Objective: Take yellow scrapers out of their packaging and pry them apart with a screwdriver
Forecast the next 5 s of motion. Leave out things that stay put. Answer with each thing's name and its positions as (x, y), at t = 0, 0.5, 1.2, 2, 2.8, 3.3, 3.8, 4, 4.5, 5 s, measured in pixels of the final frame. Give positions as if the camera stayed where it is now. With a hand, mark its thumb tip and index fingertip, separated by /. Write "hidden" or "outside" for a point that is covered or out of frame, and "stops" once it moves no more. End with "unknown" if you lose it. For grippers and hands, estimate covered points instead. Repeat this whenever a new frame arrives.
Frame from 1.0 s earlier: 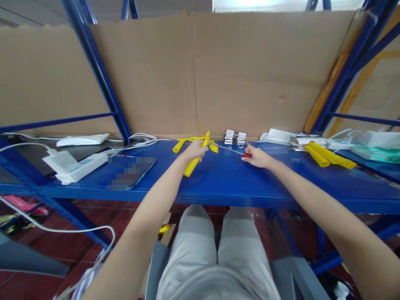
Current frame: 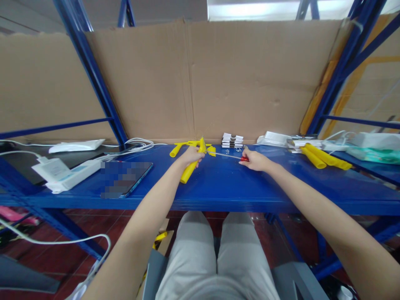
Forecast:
red-handled screwdriver: (234, 157) (234, 158) (234, 163) (246, 163) stops
left hand: (203, 157)/(203, 157) (203, 157)/(202, 157) (206, 158)/(207, 157) (206, 159)/(207, 157) (212, 160)/(212, 158) stops
right hand: (240, 161)/(242, 159) (241, 163)/(243, 161) (240, 166)/(242, 164) (221, 157)/(220, 156) (217, 154)/(215, 156) stops

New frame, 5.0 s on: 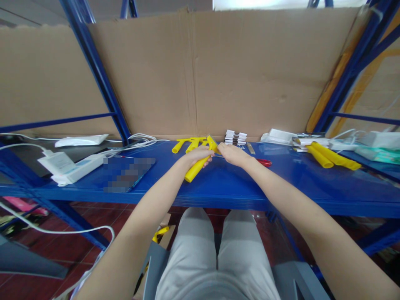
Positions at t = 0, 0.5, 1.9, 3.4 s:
right hand: (222, 150)/(218, 151) (218, 150)/(218, 149) (220, 149)/(218, 151) (245, 148)/(243, 150)

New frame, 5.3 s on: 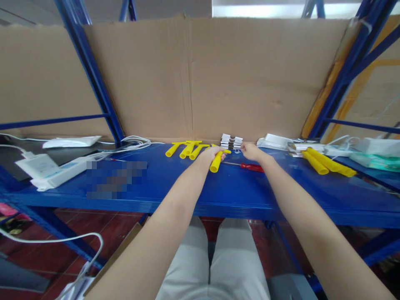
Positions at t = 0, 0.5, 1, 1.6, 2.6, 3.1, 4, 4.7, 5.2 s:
yellow plastic scraper: (218, 157) (218, 157) (212, 153) (200, 159) (199, 160) (197, 158) (194, 154) (193, 151) (192, 156)
red-handled screwdriver: (241, 165) (241, 165) (241, 165) (241, 165) (241, 165) (241, 165) (238, 165) (233, 155) (230, 152)
left hand: (225, 150)/(227, 151) (225, 150)/(228, 152) (219, 142)/(222, 144) (214, 152)/(216, 146) (211, 158)/(220, 154) (207, 156)/(214, 148) (202, 152)/(206, 143) (202, 148)/(203, 141) (198, 145)/(198, 138)
right hand: (243, 149)/(239, 151) (242, 149)/(238, 150) (241, 152)/(238, 152) (239, 154)/(237, 155) (237, 156)/(237, 159) (229, 161)/(237, 164) (241, 169)/(243, 168) (238, 160)/(241, 159) (235, 157)/(240, 155)

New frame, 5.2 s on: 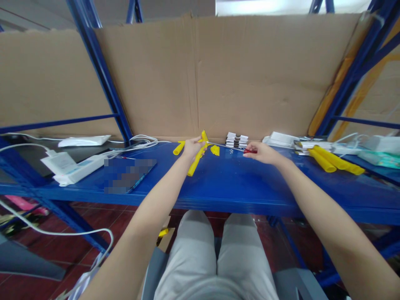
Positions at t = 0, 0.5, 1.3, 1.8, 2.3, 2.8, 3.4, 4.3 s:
left hand: (205, 143)/(204, 136) (210, 151)/(209, 144) (209, 151)/(209, 144) (209, 151)/(209, 144) (209, 148)/(209, 136) (206, 142)/(209, 131) (203, 141)/(207, 130) (201, 144)/(205, 132)

